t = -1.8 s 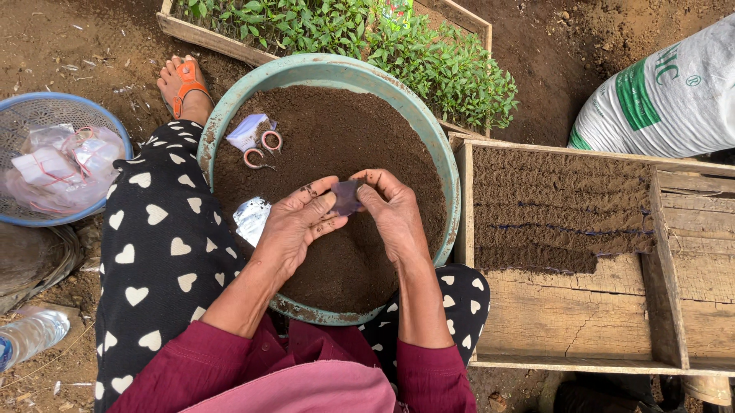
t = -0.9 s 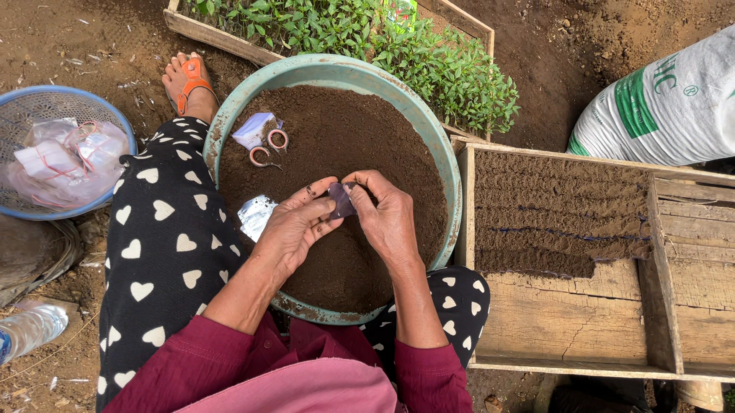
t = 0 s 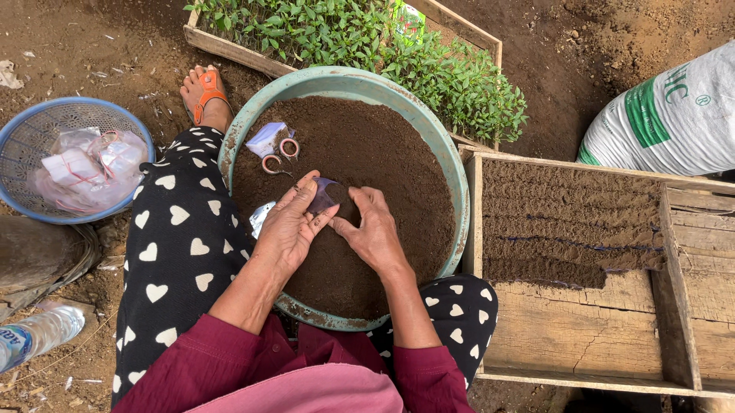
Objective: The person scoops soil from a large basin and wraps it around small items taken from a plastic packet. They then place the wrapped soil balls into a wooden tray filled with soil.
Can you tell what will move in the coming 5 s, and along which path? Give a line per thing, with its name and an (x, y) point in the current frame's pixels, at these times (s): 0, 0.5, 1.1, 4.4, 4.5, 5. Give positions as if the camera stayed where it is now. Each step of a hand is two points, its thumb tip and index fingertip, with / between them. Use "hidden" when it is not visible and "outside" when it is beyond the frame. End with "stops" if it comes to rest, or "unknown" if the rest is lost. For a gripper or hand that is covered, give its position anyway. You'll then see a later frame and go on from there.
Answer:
small purple plastic seedling bag: hidden hidden hidden hidden (293, 218) (358, 216)
right hand: (338, 215)/(346, 191) (349, 194)/(341, 176) (347, 215)/(347, 196) (405, 251)/(403, 239) (403, 251)/(401, 242) (404, 222)/(396, 212)

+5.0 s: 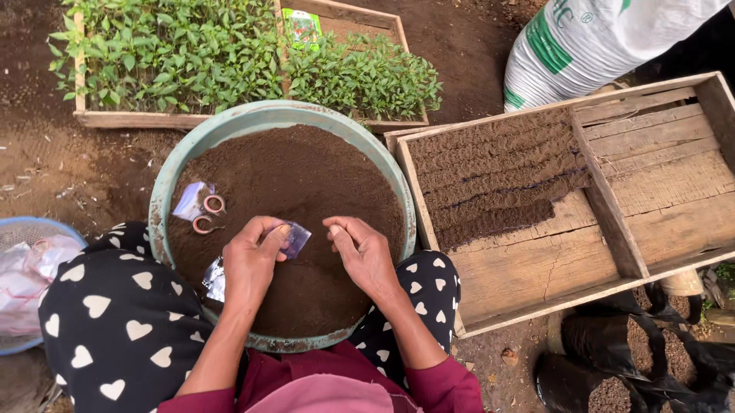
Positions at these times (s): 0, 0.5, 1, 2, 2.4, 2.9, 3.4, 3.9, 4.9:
small purple plastic seedling bag: (293, 239) (289, 232) (291, 241) (294, 233) (293, 233) (293, 237) (286, 240) (256, 213) (293, 226)
left hand: (283, 231)/(284, 226) (287, 233)/(286, 226) (276, 236)/(272, 230) (286, 230)/(287, 226) (281, 228)/(285, 223) (277, 237)/(276, 230) (264, 223)/(266, 211) (239, 210)/(240, 197) (285, 230)/(287, 215)
right hand: (334, 230)/(325, 224) (304, 236)/(306, 240) (294, 250)/(309, 252) (324, 208)/(316, 220) (303, 159)/(295, 159) (287, 176)/(282, 183) (292, 224)/(286, 218) (274, 235)/(272, 211) (280, 226)/(287, 209)

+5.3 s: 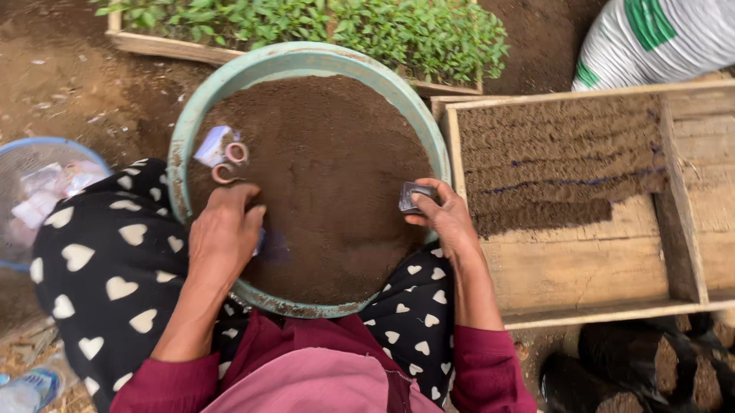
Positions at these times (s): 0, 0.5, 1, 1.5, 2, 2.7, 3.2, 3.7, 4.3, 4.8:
small purple plastic seedling bag: (416, 197) (639, 247) (611, 207) hidden hidden hidden hidden hidden hidden hidden
small purple plastic seedling bag: (266, 243) (230, 257) (216, 228) (296, 192) (298, 191) (300, 189) (296, 186) stops
left hand: (259, 209)/(254, 191) (232, 239)/(222, 225) (208, 216)/(207, 201) (283, 187)/(281, 178) (294, 185)/(293, 177) (290, 183)/(299, 182) (294, 185)/(296, 182) (288, 185)/(289, 185) (283, 185)/(284, 179) (267, 173)/(275, 158)
right hand: (414, 196)/(419, 182) (631, 247)/(636, 239) (613, 215)/(617, 205) (578, 181)/(587, 178) (318, 191)/(310, 187) (325, 169)/(322, 168) (332, 156)/(332, 159) (311, 97)/(307, 93) (287, 142)/(276, 140) (303, 173)/(298, 166)

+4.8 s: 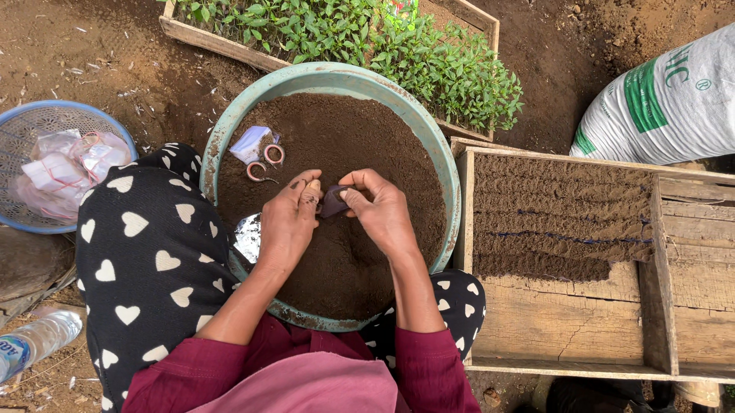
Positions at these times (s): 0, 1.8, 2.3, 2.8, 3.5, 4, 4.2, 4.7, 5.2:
small purple plastic seedling bag: (333, 202) (478, 240) (617, 280) hidden hidden hidden hidden hidden hidden
small purple plastic seedling bag: hidden (257, 251) (246, 240) (235, 229) (323, 212) (330, 202) (329, 211) (337, 203) (334, 195)
left hand: (313, 186)/(320, 173) (257, 231)/(247, 209) unknown
right hand: (345, 192)/(340, 185) (471, 236)/(473, 227) (614, 285)/(620, 278) (602, 275)/(600, 275) (342, 209)/(333, 200) (334, 213)/(347, 223) (322, 222)/(333, 224) (354, 186)/(364, 190) (367, 133)/(361, 126)

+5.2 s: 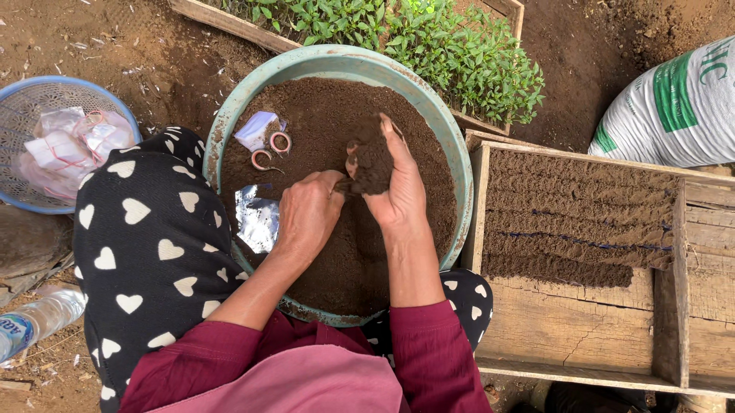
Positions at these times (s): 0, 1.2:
left hand: (335, 191)/(341, 184) (317, 176)/(331, 170)
right hand: (380, 125)/(374, 118) (353, 178)/(349, 176)

